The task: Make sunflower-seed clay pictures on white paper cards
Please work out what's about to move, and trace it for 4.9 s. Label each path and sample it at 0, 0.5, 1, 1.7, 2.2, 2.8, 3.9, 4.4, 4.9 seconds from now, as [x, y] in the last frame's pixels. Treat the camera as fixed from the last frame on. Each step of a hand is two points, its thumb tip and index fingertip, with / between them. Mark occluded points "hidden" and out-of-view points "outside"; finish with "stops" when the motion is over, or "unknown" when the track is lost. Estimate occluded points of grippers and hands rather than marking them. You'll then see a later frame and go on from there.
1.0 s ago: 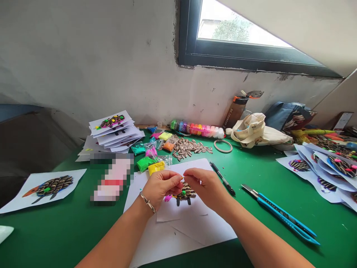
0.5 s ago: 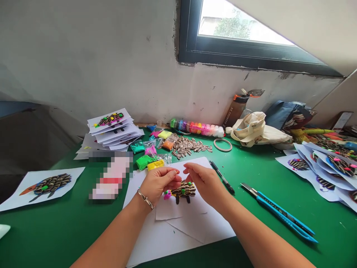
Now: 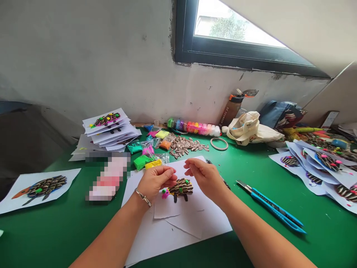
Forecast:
left hand: [178, 170]/[176, 172] [180, 171]/[176, 174] [179, 170]/[175, 173] [175, 166]/[172, 173] [176, 167]/[172, 173] [176, 168]/[172, 173] [176, 168]/[172, 174] [180, 171]/[179, 172] [195, 189]/[195, 175]
right hand: [191, 165]/[184, 166] [194, 179]/[188, 182] [197, 178]/[190, 178] [193, 184]/[190, 189] [192, 187]/[190, 191] [191, 187]/[188, 192] [191, 187]/[193, 194] [196, 179]/[190, 180] [184, 194]/[178, 192]

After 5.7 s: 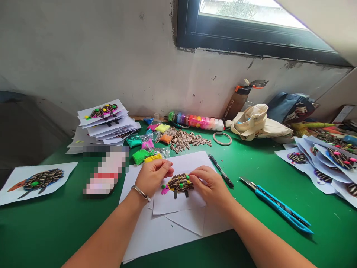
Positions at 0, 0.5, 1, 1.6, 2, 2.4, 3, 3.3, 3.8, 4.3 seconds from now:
white card with seed-and-clay animal: [178, 193] [178, 193] [178, 193] [178, 193] [178, 193] [178, 193] [176, 190] [178, 188] [181, 176] [180, 171]
left hand: [175, 161]/[174, 166] [173, 163]/[174, 169] [174, 164]/[175, 170] [174, 166]/[175, 171] [174, 165]/[175, 170] [174, 164]/[174, 170] [169, 159]/[169, 164] [167, 158]/[167, 163] [166, 154]/[166, 153] [167, 157]/[164, 160]
right hand: [193, 176]/[187, 179] [183, 175]/[178, 177] [186, 177]/[177, 179] [187, 180]/[176, 179] [188, 179]/[177, 178] [198, 173]/[191, 173] [196, 175]/[190, 177] [198, 172]/[194, 176] [200, 162]/[199, 165] [200, 165]/[190, 163]

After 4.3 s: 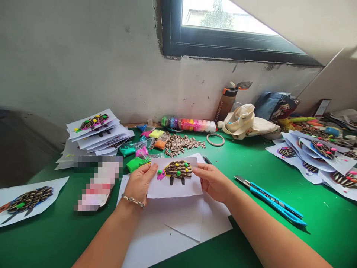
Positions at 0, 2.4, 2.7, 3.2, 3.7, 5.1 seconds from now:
white card with seed-and-clay animal: [175, 176] [92, 118] stops
bag of pale yellow clay: [156, 134] [156, 134] [156, 134] [156, 134] [152, 135] [164, 153]
bag of orange clay: [160, 144] [160, 144] [160, 144] [160, 144] [160, 144] [171, 161]
bag of magenta clay: [147, 133] [147, 133] [147, 133] [147, 133] [147, 133] [153, 150]
pile of sunflower seeds: [181, 144] [181, 144] [181, 144] [181, 144] [181, 144] [177, 154]
right hand: [194, 169]/[184, 168] [188, 166]/[185, 171] [186, 168]/[185, 172] [184, 179]/[179, 179] [155, 133]/[155, 130] [144, 143]/[147, 148]

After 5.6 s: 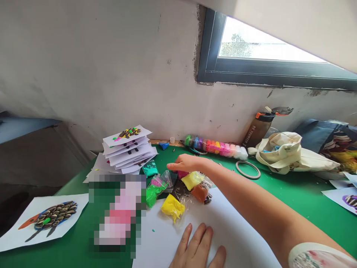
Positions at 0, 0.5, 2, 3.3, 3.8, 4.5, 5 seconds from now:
small plain white paper card: [222, 234] [222, 234] [222, 234] [217, 258] [215, 244] [225, 237] [229, 234]
pile of sunflower seeds: [209, 183] [203, 172] [206, 171] [215, 175] stops
right hand: [165, 166]/[175, 172] [178, 155]/[180, 162] [217, 152]/[206, 157] [224, 236]/[219, 232] [236, 229]/[226, 221] [251, 257]/[233, 241] [252, 255]/[242, 260]

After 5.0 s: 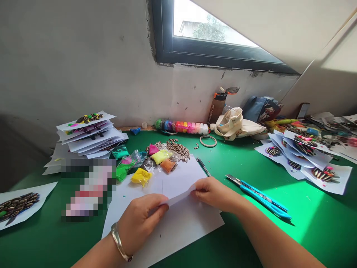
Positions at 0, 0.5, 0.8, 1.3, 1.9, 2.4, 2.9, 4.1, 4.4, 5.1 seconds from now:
small plain white paper card: [181, 186] [180, 195] [179, 201] [183, 203] [179, 199] [173, 194] stops
black pen: [204, 168] [204, 168] [204, 168] [198, 162] [211, 168] [189, 188] [189, 187] [199, 175] [191, 180] [188, 185]
right hand: [196, 195]/[190, 200] [207, 192]/[192, 182] [197, 196]/[184, 187] [198, 174]/[190, 168] [211, 166]/[204, 155] [185, 188]/[180, 184] [190, 189]/[184, 191] [194, 178]/[188, 171] [185, 176]/[180, 179] [182, 187]/[179, 191]

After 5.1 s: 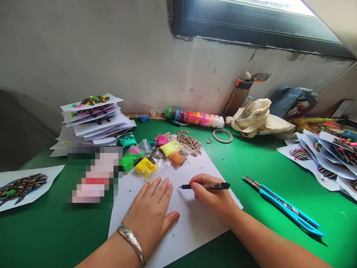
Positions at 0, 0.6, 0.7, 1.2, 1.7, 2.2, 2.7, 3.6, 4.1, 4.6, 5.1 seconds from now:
black pen: [205, 186] [203, 186] [203, 186] [207, 183] [216, 180] [224, 179] [231, 178] [210, 191] [225, 178] [229, 169] [233, 172]
right hand: [194, 185]/[190, 189] [192, 186]/[188, 189] [191, 185]/[189, 189] [195, 180]/[194, 185] [203, 174]/[203, 182] [212, 174]/[213, 182] [219, 174]/[221, 183] [201, 192]/[199, 198] [216, 179]/[218, 185] [219, 169]/[222, 176] [217, 170]/[217, 177]

